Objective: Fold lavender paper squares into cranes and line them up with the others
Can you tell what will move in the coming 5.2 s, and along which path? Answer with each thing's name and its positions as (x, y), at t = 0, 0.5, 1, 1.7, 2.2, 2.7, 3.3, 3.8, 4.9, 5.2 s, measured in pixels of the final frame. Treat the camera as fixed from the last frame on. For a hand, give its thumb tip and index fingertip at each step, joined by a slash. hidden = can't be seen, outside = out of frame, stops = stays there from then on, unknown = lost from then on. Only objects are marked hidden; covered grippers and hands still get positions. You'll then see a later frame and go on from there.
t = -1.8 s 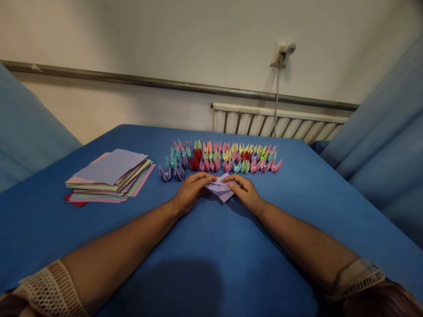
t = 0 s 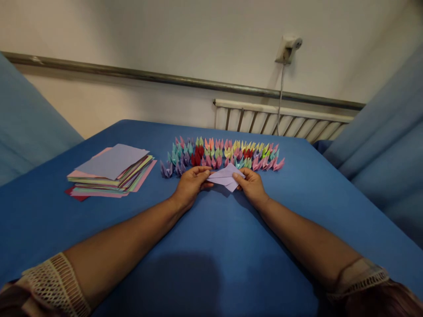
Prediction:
folded lavender paper: (225, 177) (226, 172) (220, 183) (217, 193) (225, 193) stops
left hand: (212, 172)/(211, 170) (220, 176)/(218, 177) (223, 182)/(220, 181) (217, 193)/(222, 179) (222, 198)/(223, 194) (222, 194)/(218, 197) (223, 193)/(224, 191) (227, 193)/(225, 192) (223, 195)/(222, 199) (223, 196)/(223, 199)
right hand: (232, 174)/(235, 179) (231, 174)/(235, 176) (216, 191)/(217, 188) (228, 191)/(230, 190) (245, 198)/(234, 193) (241, 207)/(229, 196) (239, 206)/(231, 195) (241, 207)/(229, 192) (234, 208)/(232, 192) (233, 207)/(234, 189)

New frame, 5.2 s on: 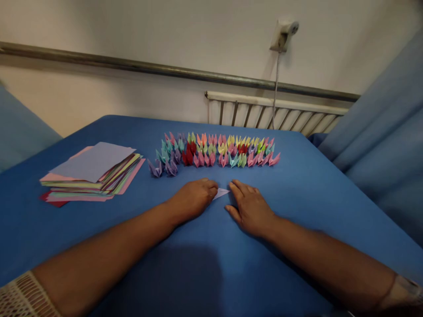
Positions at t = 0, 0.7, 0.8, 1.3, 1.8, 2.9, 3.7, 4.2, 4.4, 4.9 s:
folded lavender paper: (220, 193) (219, 193) (219, 193) (220, 193) (220, 193) (211, 190) (207, 193) (208, 190) stops
left hand: (217, 195)/(217, 198) (216, 193)/(218, 194) (215, 193)/(217, 194) (217, 193)/(215, 196) (217, 194)/(216, 196) (208, 201)/(209, 199) (202, 209)/(211, 201) (204, 205)/(211, 198) (205, 205)/(210, 197) (205, 200)/(212, 197)
right hand: (228, 206)/(228, 187) (232, 204)/(225, 192) (232, 205)/(224, 193) (230, 204)/(229, 190) (224, 210)/(230, 188) (219, 209)/(216, 190) (211, 210)/(209, 189) (211, 210)/(208, 190) (211, 207)/(208, 189) (213, 204)/(209, 188)

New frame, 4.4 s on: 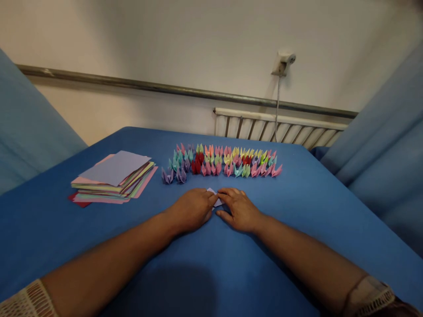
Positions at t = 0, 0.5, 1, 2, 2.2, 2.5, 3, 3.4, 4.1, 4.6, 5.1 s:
folded lavender paper: (215, 196) (216, 197) (219, 188) (220, 188) (219, 189) (219, 192) (224, 194) (224, 193) (226, 193) (226, 193) (223, 197)
left hand: (212, 211)/(217, 203) (212, 206)/(219, 203) (214, 195)/(218, 193) (220, 192)/(218, 192) (219, 192)/(216, 197) (211, 188)/(208, 178) (222, 211)/(227, 203) (223, 206)/(225, 201) (218, 198)/(222, 195) (221, 202)/(224, 201) (223, 208)/(223, 203)
right hand: (218, 213)/(215, 196) (219, 210)/(216, 195) (224, 195)/(229, 175) (223, 194)/(226, 189) (225, 192)/(230, 188) (227, 193)/(230, 189) (233, 197)/(232, 190) (233, 204)/(232, 200) (234, 197)/(235, 198) (234, 199)/(222, 184) (235, 204)/(228, 202)

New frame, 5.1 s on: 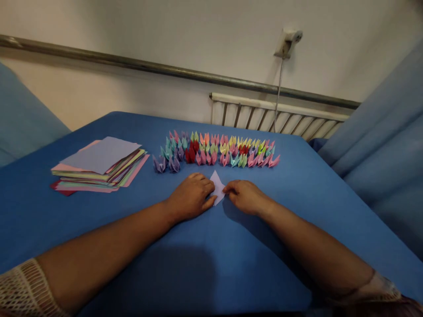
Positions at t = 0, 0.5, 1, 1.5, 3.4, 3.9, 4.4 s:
folded lavender paper: (217, 188) (217, 184) (217, 186) (219, 187) (220, 198) (218, 193) (217, 190)
right hand: (230, 194)/(222, 193) (226, 193)/(219, 193) (220, 192)/(223, 193) (222, 190)/(217, 179) (226, 205)/(220, 193) (227, 208)/(220, 190) (219, 199)/(219, 195)

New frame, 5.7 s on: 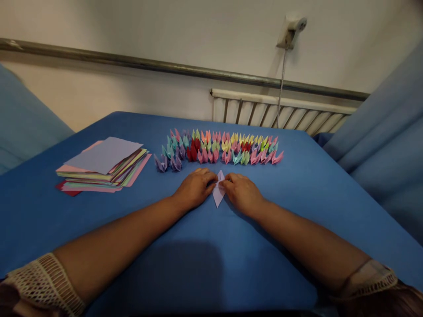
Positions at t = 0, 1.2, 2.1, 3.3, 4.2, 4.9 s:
folded lavender paper: (219, 189) (219, 187) (222, 179) (219, 194) (221, 179) (217, 177)
left hand: (215, 185)/(217, 184) (218, 188)/(215, 182) (217, 183)/(216, 168) (220, 183)/(218, 183) (219, 181)/(213, 176) (218, 180)/(217, 175)
right hand: (225, 188)/(220, 186) (225, 182)/(228, 176) (223, 182)/(227, 165) (222, 182)/(226, 183) (220, 183)/(218, 178) (221, 180)/(227, 183)

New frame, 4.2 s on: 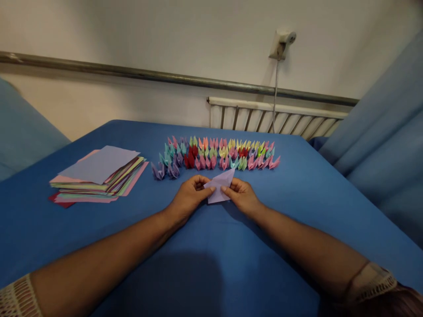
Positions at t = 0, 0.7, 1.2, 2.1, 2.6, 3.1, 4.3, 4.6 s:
folded lavender paper: (220, 186) (215, 184) (214, 186) (213, 179) (218, 189) (221, 195) (215, 197) (214, 198)
left hand: (217, 188)/(211, 183) (217, 187)/(215, 182) (214, 183)/(214, 178) (211, 183)/(213, 181) (219, 189)/(223, 188) (222, 192)/(225, 194) (216, 185)/(214, 191) (217, 185)/(213, 193)
right hand: (219, 190)/(217, 185) (220, 187)/(226, 190) (223, 186)/(227, 190) (224, 185)/(224, 184) (220, 190)/(224, 179) (219, 190)/(223, 191) (218, 193)/(222, 193) (218, 194)/(222, 196)

